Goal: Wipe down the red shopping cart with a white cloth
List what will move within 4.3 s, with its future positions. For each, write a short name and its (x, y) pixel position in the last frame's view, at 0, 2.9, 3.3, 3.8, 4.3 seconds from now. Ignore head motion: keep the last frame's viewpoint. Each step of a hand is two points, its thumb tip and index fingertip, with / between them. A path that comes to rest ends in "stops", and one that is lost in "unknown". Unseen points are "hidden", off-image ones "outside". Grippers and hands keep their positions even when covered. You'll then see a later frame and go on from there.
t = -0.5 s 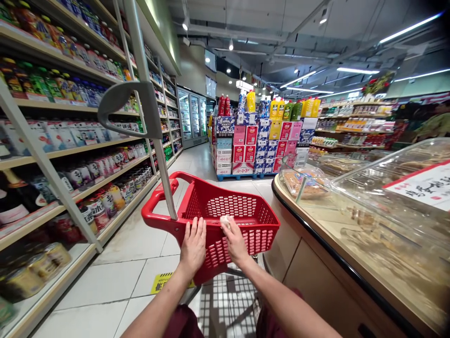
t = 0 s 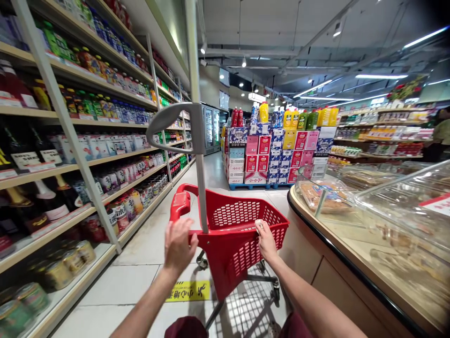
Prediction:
red shopping cart: (232, 235) (252, 250) (240, 252) (240, 254) (239, 257)
white cloth: (259, 224) (291, 222) (243, 234) (263, 223) (270, 226)
left hand: (200, 237)/(202, 223) (239, 242)/(234, 227) (233, 247)/(231, 231) (232, 254)/(232, 234) (225, 264)/(229, 239)
right hand: (259, 234)/(250, 222) (275, 235)/(264, 224) (260, 243)/(249, 232) (259, 235)/(247, 228) (262, 239)/(249, 234)

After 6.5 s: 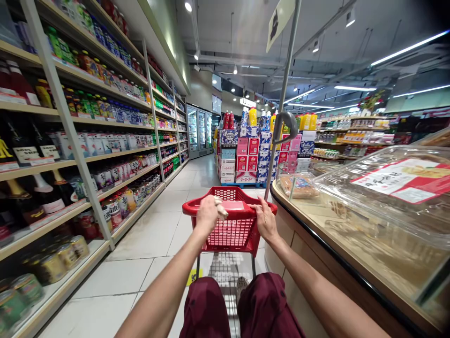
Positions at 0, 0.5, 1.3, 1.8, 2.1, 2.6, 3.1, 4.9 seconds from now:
white cloth: (220, 207) (244, 213) (236, 213) (230, 209) (221, 208) (239, 204) (225, 202) hidden
right hand: (256, 208)/(253, 198) (258, 205)/(256, 195) (258, 207)/(255, 196) (254, 205)/(252, 195) (254, 209)/(251, 199) (256, 205)/(253, 196) (243, 203)/(237, 199) (251, 215)/(249, 206)

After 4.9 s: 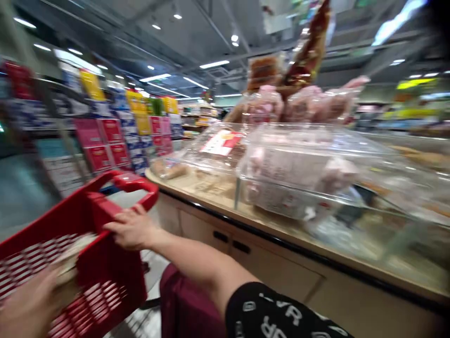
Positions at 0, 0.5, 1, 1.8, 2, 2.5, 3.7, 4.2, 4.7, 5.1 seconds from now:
red shopping cart: (74, 258) (105, 233) (45, 293) (67, 283) (67, 283) (68, 282) (64, 286) (57, 291) (62, 287) (60, 281)
white cloth: hidden hidden hidden (77, 285) (74, 294) (104, 249) (136, 210) (125, 222) (156, 201) (148, 190)
right hand: (113, 237)/(107, 226) (116, 233)/(114, 228) (114, 245)/(105, 238) (80, 288)/(65, 275) (96, 271)/(73, 262) (112, 247)/(103, 247) (146, 214)/(136, 214) (144, 219)/(131, 220) (158, 216)/(150, 211) (140, 209)/(129, 208)

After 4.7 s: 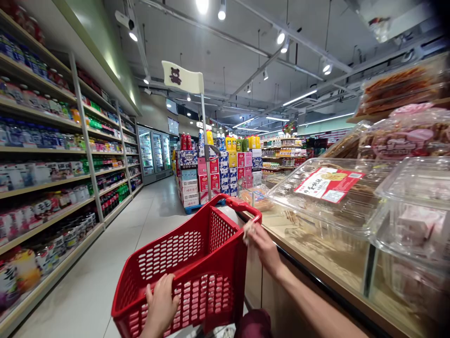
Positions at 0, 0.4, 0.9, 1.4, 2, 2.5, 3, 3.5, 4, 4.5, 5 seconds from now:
white cloth: (248, 228) (243, 215) (222, 237) (241, 227) (221, 242) (230, 232) (192, 267) (177, 278) (197, 266) (216, 248) (242, 251)
left hand: (168, 297)/(173, 277) (163, 300)/(171, 275) (168, 300)/(174, 276) (169, 301)/(175, 277) (166, 306)/(174, 279) (154, 318)/(163, 285) (136, 327)/(144, 298) (137, 326)/(139, 296) (126, 334)/(127, 305) (160, 311)/(164, 282) (184, 298)/(188, 271)
right hand: (250, 245)/(244, 236) (236, 232)/(228, 227) (235, 238)/(226, 232) (237, 236)/(229, 231) (230, 243)/(222, 239) (229, 245)/(221, 240) (208, 264)/(200, 261) (191, 279)/(183, 275) (182, 284)/(175, 282) (231, 247)/(223, 243) (249, 257)/(239, 252)

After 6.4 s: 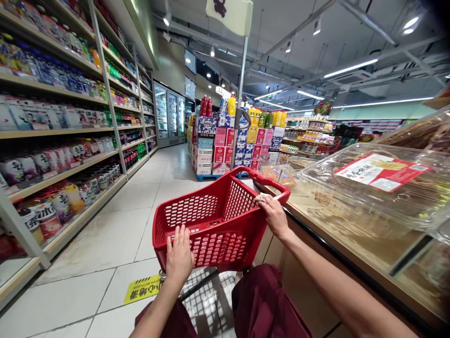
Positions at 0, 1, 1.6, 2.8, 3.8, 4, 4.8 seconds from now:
red shopping cart: (212, 223) (211, 226) (214, 229) (222, 227) (211, 224) stops
white cloth: (259, 199) (228, 227) (180, 244) (167, 248) (234, 211) (261, 203) (250, 207)
left hand: (186, 251)/(187, 230) (215, 229)/(222, 221) (171, 247)/(180, 235) (170, 248)/(176, 235) (197, 242)/(198, 225) (202, 239)/(202, 228) (203, 236)/(200, 227)
right hand: (253, 212)/(243, 206) (250, 224)/(237, 211) (253, 152)/(244, 139) (245, 233)/(236, 223) (245, 212)/(237, 209) (264, 206)/(255, 202) (266, 211)/(255, 204)

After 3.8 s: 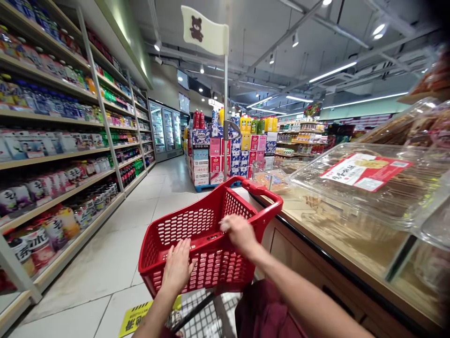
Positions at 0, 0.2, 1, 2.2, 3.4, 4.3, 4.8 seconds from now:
white cloth: (225, 224) (252, 214) (241, 218) (260, 207) (240, 218) (232, 217) (232, 217)
left hand: (189, 259)/(191, 241) (194, 256)/(194, 244) (194, 253)/(192, 243) (194, 259)/(190, 242) (194, 269)/(189, 247) unknown
right hand: (236, 224)/(228, 222) (255, 217)/(246, 213) (257, 221)/(246, 215) (258, 223)/(246, 214) (249, 230)/(236, 221) (255, 221)/(243, 214) unknown

